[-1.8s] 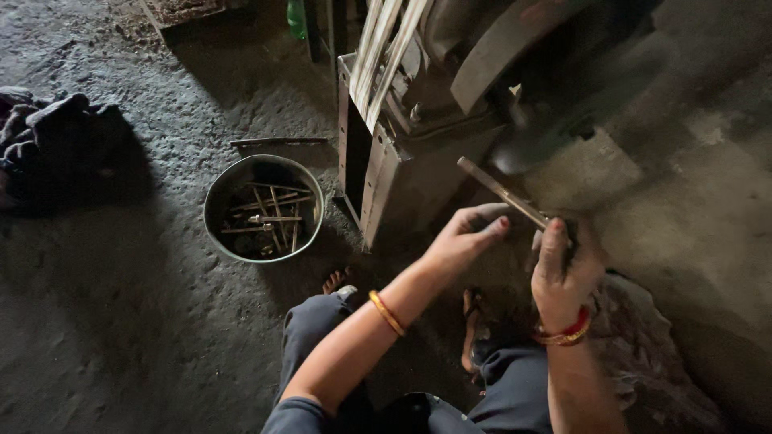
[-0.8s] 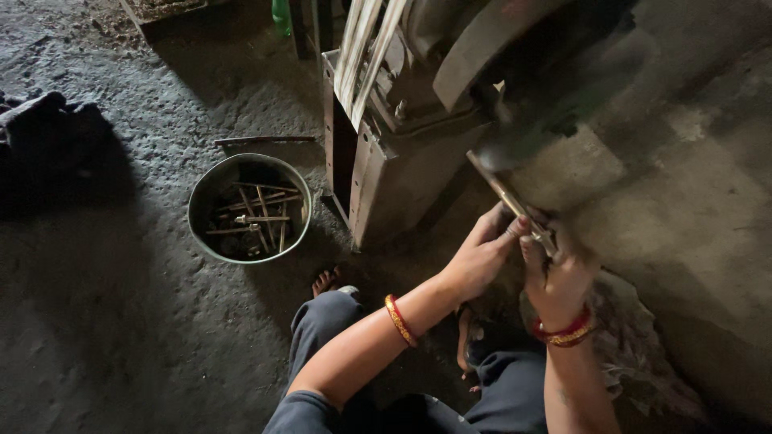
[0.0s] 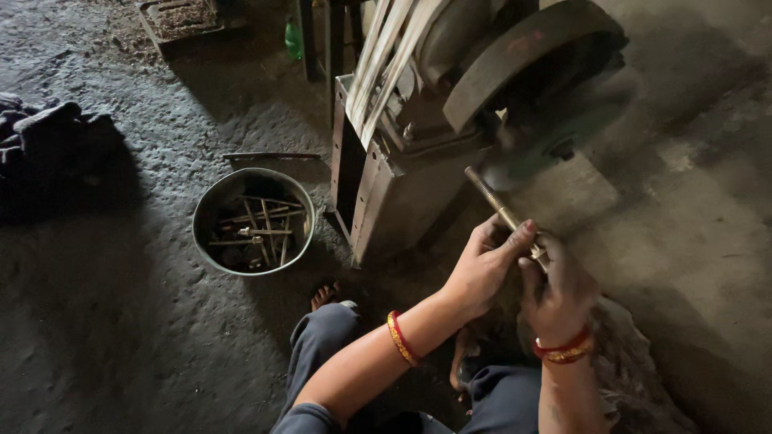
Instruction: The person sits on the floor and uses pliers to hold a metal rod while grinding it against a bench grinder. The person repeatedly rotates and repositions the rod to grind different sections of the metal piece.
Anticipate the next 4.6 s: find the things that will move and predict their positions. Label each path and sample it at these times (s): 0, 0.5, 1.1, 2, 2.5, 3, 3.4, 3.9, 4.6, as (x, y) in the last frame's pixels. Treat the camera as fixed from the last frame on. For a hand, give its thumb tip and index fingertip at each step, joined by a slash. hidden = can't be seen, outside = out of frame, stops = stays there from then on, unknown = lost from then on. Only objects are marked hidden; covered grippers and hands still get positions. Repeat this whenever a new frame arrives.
left hand: (530, 226)/(537, 229) (524, 217)/(534, 222) (526, 222)/(538, 230) (523, 214)/(534, 221) (520, 213)/(533, 224) (525, 215)/(536, 224) (527, 223)/(537, 230) (515, 214)/(523, 215) (528, 228)/(530, 230)

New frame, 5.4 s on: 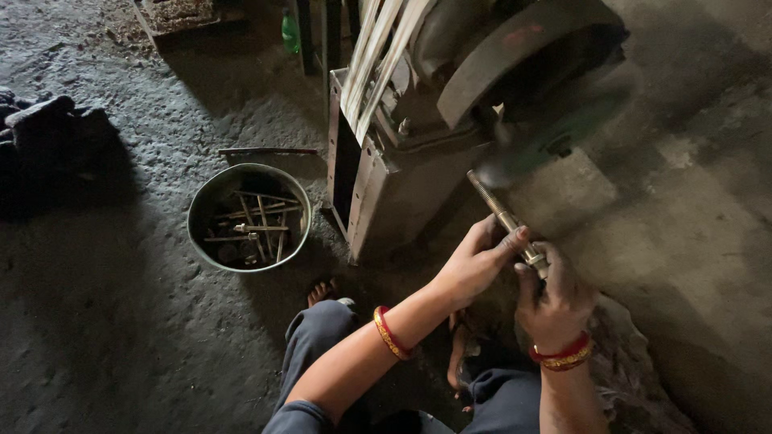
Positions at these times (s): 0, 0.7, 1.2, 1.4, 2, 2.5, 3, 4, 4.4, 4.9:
brass-colored metal rod with collar: (508, 222) (505, 219) (506, 219) (506, 221) (510, 220) (509, 220) (516, 233) (509, 225) (500, 222) (495, 207)
left hand: (522, 230)/(530, 225) (519, 228)/(525, 222) (521, 226)/(527, 225) (521, 224)/(529, 222) (525, 225)/(530, 231) (524, 225)/(532, 223) (528, 238)/(538, 241) (523, 229)/(529, 233) (518, 225)/(520, 229) (511, 213)/(517, 216)
right hand: (522, 258)/(539, 242) (517, 257)/(537, 238) (522, 258)/(539, 237) (518, 255)/(538, 237) (525, 256)/(543, 235) (531, 259)/(541, 245) (536, 273)/(553, 253) (533, 258)/(537, 249) (508, 268)/(530, 246) (516, 244)/(525, 235)

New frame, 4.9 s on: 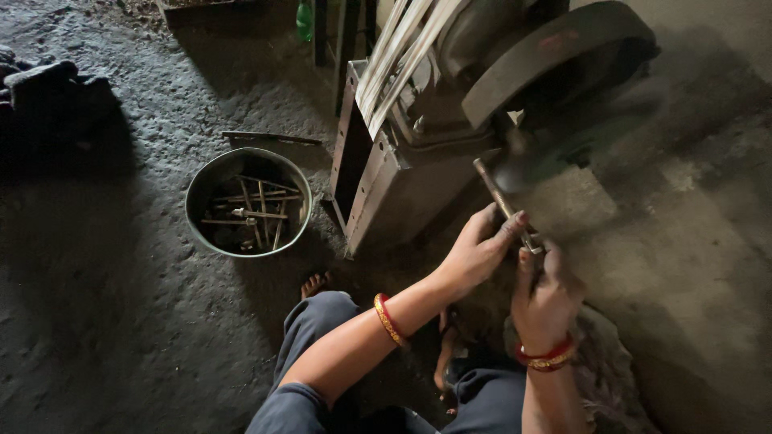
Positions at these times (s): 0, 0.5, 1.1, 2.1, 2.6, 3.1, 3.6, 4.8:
brass-colored metal rod with collar: (507, 210) (518, 221) (522, 226) (522, 222) (522, 224) (514, 215) (507, 204) (512, 212)
left hand: (523, 217)/(527, 220) (533, 228)/(538, 233) (537, 233)/(545, 234) (536, 228)/(542, 234) (536, 231)/(546, 226) (526, 219)/(530, 224) (525, 214)/(523, 223) (529, 214)/(524, 230)
right hand: (525, 248)/(534, 239) (537, 257)/(545, 247) (544, 262)/(551, 252) (535, 257)/(552, 245) (538, 262)/(552, 250) (533, 249)/(544, 236) (529, 252)/(537, 240) (537, 255)/(544, 245)

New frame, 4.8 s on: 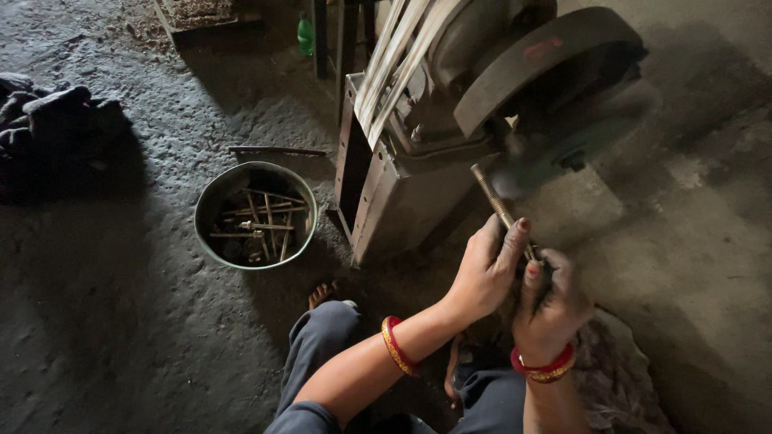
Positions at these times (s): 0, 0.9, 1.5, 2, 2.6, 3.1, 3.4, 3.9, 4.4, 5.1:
right hand: (533, 263)/(540, 253) (537, 266)/(546, 254) (534, 258)/(540, 247) (533, 257)/(539, 247) (527, 265)/(540, 251) (528, 266)/(541, 252) (529, 265)/(543, 251) (524, 256)/(537, 243) (527, 257)/(537, 244) (510, 279)/(536, 253)

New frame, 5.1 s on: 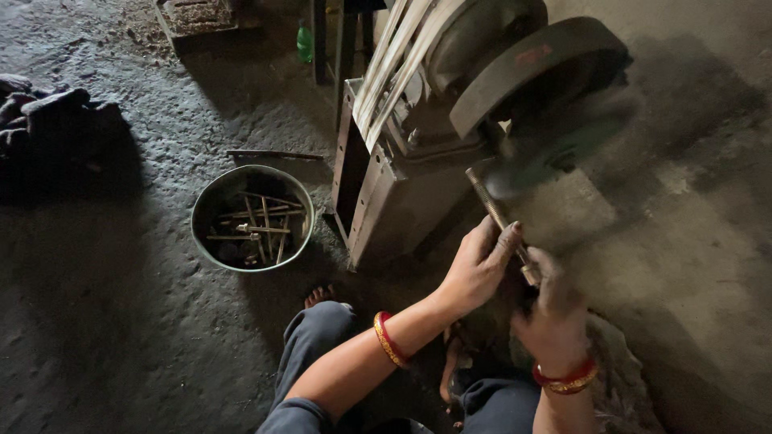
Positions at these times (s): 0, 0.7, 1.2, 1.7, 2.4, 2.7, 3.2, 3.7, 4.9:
brass-colored metal rod with collar: (502, 223) (503, 222) (503, 223) (506, 227) (509, 230) stops
right hand: (507, 278)/(533, 252) (518, 262)/(534, 250) (520, 260)/(534, 252) (523, 261)/(536, 253) (526, 264)/(539, 254) (529, 266)/(542, 256) (531, 270)/(547, 259) (526, 266)/(543, 251) (529, 264)/(544, 251)

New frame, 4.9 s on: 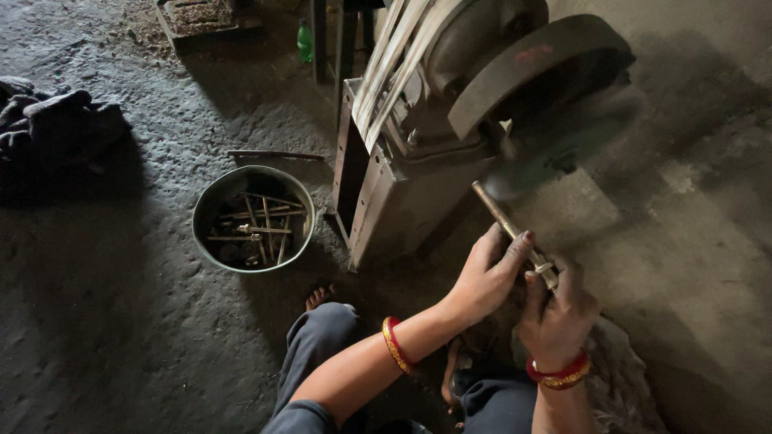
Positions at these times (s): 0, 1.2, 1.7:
right hand: (532, 269)/(548, 255) (523, 271)/(531, 258) (529, 266)/(538, 272)

